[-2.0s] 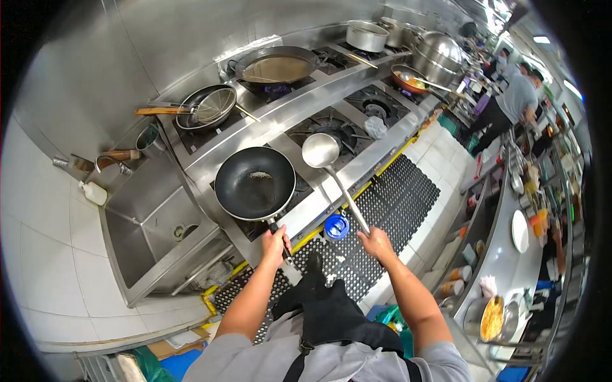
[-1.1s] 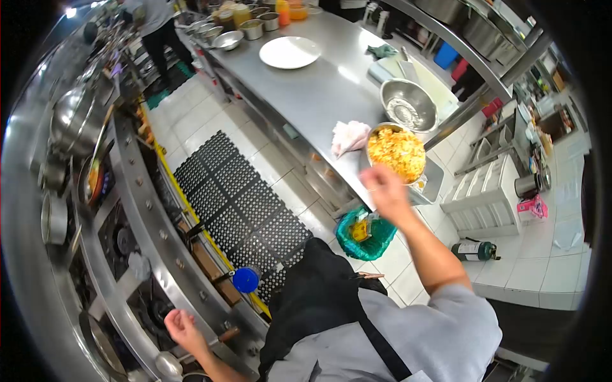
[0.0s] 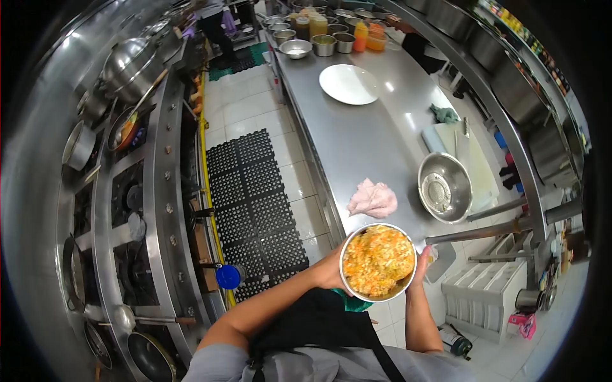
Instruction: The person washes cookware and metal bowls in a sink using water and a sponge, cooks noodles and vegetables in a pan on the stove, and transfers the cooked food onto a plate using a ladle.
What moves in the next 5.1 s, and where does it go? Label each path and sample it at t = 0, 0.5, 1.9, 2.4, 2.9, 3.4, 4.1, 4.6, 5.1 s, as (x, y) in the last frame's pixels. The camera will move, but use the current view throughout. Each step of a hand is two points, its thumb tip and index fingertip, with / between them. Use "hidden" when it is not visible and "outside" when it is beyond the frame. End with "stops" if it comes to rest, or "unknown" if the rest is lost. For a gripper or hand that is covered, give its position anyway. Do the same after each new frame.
deep steel pot: (378, 262) outside (229, 359) (232, 370) (219, 356) (251, 311) (423, 136) (480, 154) (454, 156)
clump of noodles and vegetables: (378, 261) (246, 370) hidden hidden (228, 350) stops
left hand: (356, 296)/(364, 234) (301, 381)/(208, 356) (245, 379)/(234, 346) outside/(238, 353) outside/(228, 350) (280, 363)/(245, 365) (391, 242)/(363, 237) (325, 305)/(325, 307) (289, 321)/(291, 328)
right hand: (431, 244)/(401, 236) (283, 263)/(248, 267) (177, 372)/(194, 339) outside/(215, 370) outside/(198, 367) (187, 283)/(180, 270) (435, 131)/(420, 120) (483, 173)/(479, 171) (458, 211)/(456, 210)

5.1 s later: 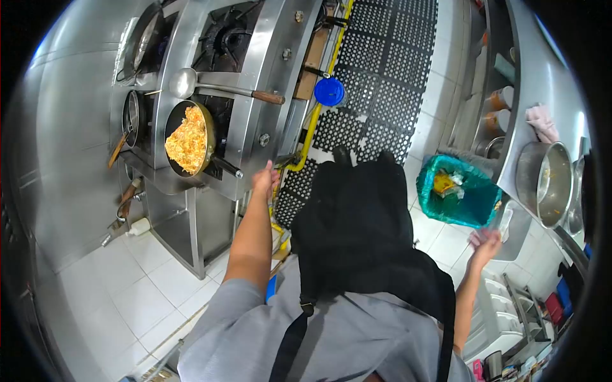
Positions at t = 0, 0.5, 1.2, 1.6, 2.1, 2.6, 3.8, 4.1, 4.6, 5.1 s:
black frying pan: (190, 138) (190, 138) (190, 138) (190, 138) (190, 138) (190, 138) (175, 145) (177, 141) (185, 137) (188, 125)
clump of noodles and vegetables: (187, 140) (187, 140) (187, 140) (187, 140) (187, 140) (187, 140) (177, 149) (179, 145) (187, 138) (189, 126)
green stove lighter: hidden hidden hidden hidden hidden hidden (208, 120) (208, 118) (254, 67) hidden
left hand: (270, 158)/(272, 166) (297, 157)/(294, 165) (289, 141)/(291, 148) (285, 133)/(289, 138) (303, 116)/(308, 125) (291, 139)/(296, 145) (213, 160)/(222, 151) (211, 135)/(215, 140) (216, 137)/(219, 143) (224, 109)/(237, 107)
right hand: (493, 229)/(494, 226) (429, 253)/(436, 253) unknown

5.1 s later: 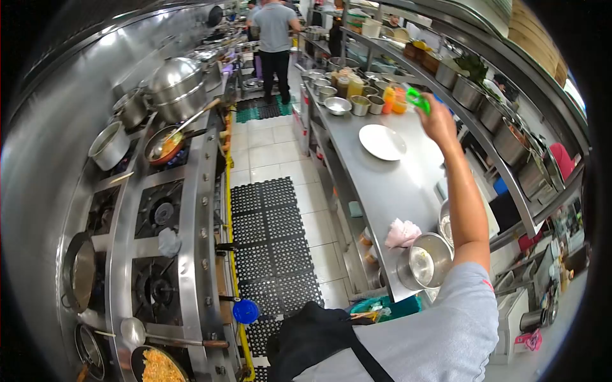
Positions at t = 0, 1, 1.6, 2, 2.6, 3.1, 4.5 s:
left hand: (207, 358)/(217, 354) outside outside outside unknown
right hand: (416, 108)/(420, 94) (369, 100)/(373, 90) outside unknown

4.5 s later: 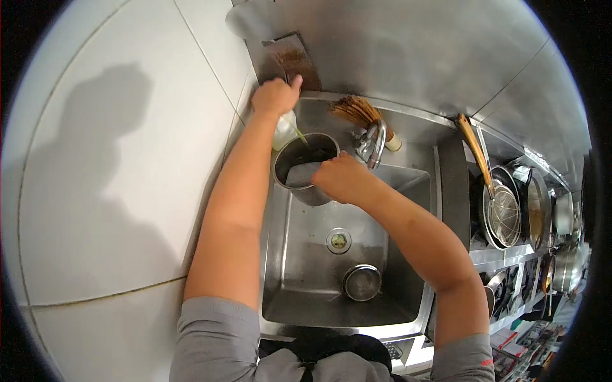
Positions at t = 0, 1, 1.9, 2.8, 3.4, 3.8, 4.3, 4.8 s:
small steel canister: (308, 168) hidden hidden (431, 157) stops
green-grey sponge: (302, 174) hidden hidden (429, 154) (434, 141) hidden hidden hidden
curved chrome faucet: (379, 136) (379, 136) (379, 136) (379, 136) (371, 139) (405, 126) (372, 127) (372, 127)
left hand: (300, 77)/(279, 89) (304, 70)/(279, 81) (310, 74)/(283, 87) (351, 280)/(354, 272) (339, 135)/(356, 136) (439, 137)/(423, 135) (361, 275)/(370, 266) (349, 283)/(356, 274)
right hand: (328, 182)/(328, 182) (314, 168)/(310, 157) (329, 171)/(324, 164) (433, 172)/(431, 160) (430, 145)/(435, 144) (418, 159)/(417, 148) (415, 149)/(415, 142) (417, 148)/(419, 141)

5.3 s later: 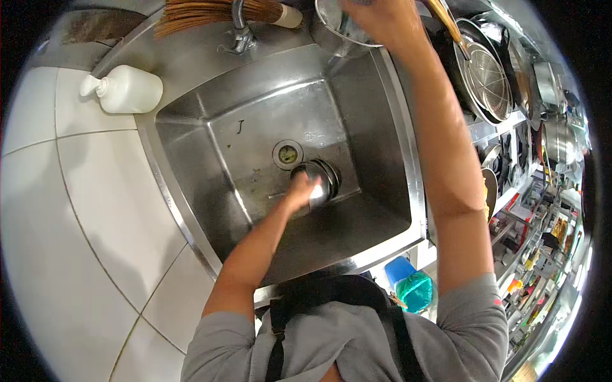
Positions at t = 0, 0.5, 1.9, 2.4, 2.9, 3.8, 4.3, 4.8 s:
green-grey sponge: hidden (332, 73) (349, 103) (330, 56) (342, 9) (313, 91) (306, 112) (317, 94)
curved chrome faucet: (238, 13) (238, 13) (238, 13) (238, 13) outside outside stops
small steel bowl: (312, 183) (325, 102) (228, 148) (228, 148) (228, 148) (228, 148) (228, 148) hidden
small steel bowl: hidden (303, 176) (303, 176) (298, 161) (299, 123) (282, 126) (254, 128) (231, 146)
left hand: (320, 175)/(312, 179) (304, 70)/(316, 84) (285, 145)/(278, 149) (320, 178)/(310, 174) (284, 106)/(293, 117) (263, 125)/(266, 123) (247, 138)/(237, 131) (302, 203)/(299, 196)
right hand: (352, 3)/outside (329, 70)/(323, 73) (336, 109)/(337, 88) (322, 48)/(323, 47) (346, 29)/outside (299, 145)/(293, 135) (306, 122)/(298, 106) (313, 87)/(310, 86)

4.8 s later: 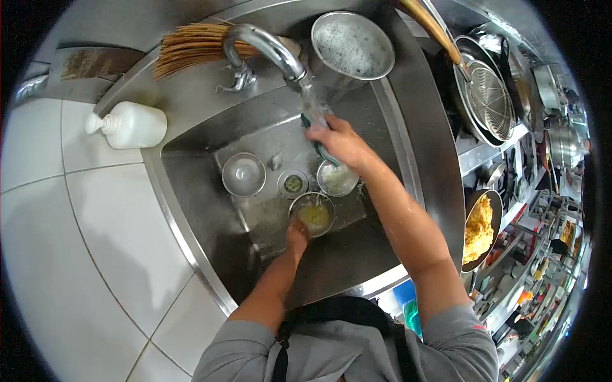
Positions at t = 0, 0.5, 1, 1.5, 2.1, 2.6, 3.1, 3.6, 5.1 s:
green-grey sponge: (317, 132) (336, 40) (319, 125) (314, 162) (298, 177) (272, 195) (357, 36) (356, 42) (291, 196)
small steel bowl: (313, 214) (330, 131) (310, 176) (286, 192) (273, 194) (272, 190) (235, 162) stops
small steel bowl: (338, 177) (338, 177) (338, 177) (338, 177) (338, 177) (338, 177) (338, 177) (322, 163) (298, 176)
left hand: (308, 231)/(305, 225) (336, 105)/(327, 118) (276, 127)/(293, 131) (260, 156)/(271, 161) (262, 202)/(255, 177) (256, 202)/(243, 186) (331, 190)/(331, 179) (330, 149)/(316, 153) (275, 183)/(272, 157)
right hand: (312, 126)/(309, 123) (340, 46)/(341, 20) (312, 121)/(310, 109) (296, 169)/(299, 165) (304, 187)/(289, 174) (287, 202)/(278, 197) (360, 40)/(360, 22) (358, 59)/(360, 28) (307, 201)/(300, 190)

